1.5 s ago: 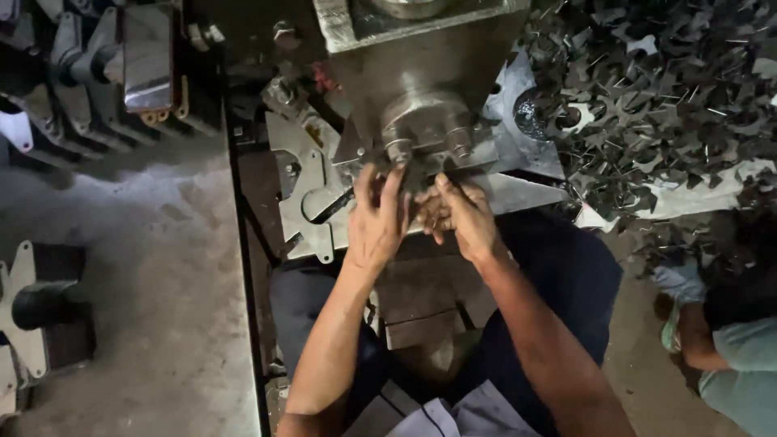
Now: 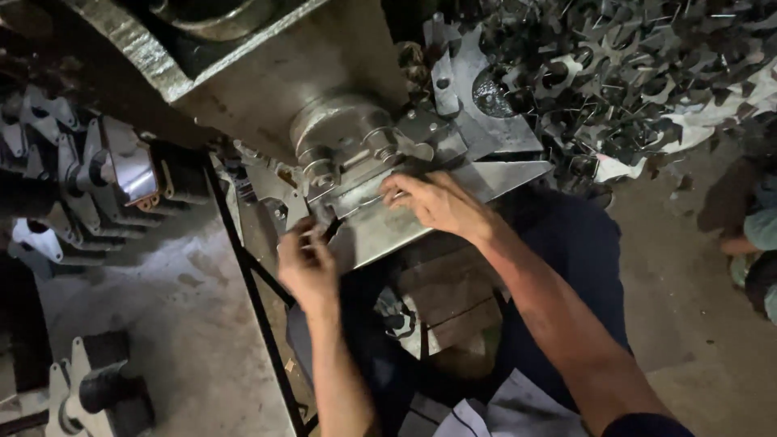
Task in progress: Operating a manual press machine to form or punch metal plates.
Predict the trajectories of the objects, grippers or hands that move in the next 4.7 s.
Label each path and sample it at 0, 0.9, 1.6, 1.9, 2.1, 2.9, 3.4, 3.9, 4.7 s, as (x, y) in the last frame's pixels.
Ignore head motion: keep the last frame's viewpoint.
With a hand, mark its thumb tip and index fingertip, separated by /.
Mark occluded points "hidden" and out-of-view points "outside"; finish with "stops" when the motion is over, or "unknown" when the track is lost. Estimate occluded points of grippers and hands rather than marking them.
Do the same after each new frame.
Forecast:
flat curved metal plate: (339, 243) (296, 249) (290, 238) (290, 238) (290, 238) (290, 238) (290, 238) (290, 238) hidden
flat curved metal plate: hidden (396, 205) (363, 205) (357, 192) (355, 200) (358, 194) (363, 193) (354, 231) (300, 233)
left hand: (317, 233)/(310, 228) (268, 236)/(262, 251) (340, 212)/(351, 221) (347, 221)/(348, 219) (345, 224)/(345, 224) (346, 218)/(342, 197) (365, 216)/(369, 208) (339, 224)/(337, 214) (289, 238)/(280, 257)
right hand: (410, 198)/(383, 187) (438, 175)/(433, 167) (385, 209)/(387, 226) (382, 197)/(379, 224) (379, 201)/(375, 227) (410, 172)/(391, 181) (390, 225)/(383, 232) (404, 193)/(390, 192) (417, 160)/(413, 149)

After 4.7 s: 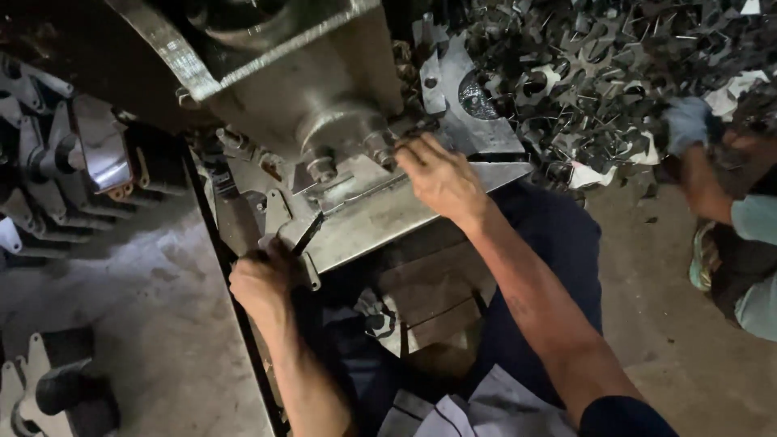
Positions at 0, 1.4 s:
left hand: (275, 239)/(265, 258) (345, 230)/(343, 226)
right hand: (409, 160)/(405, 149) (374, 258)/(366, 274)

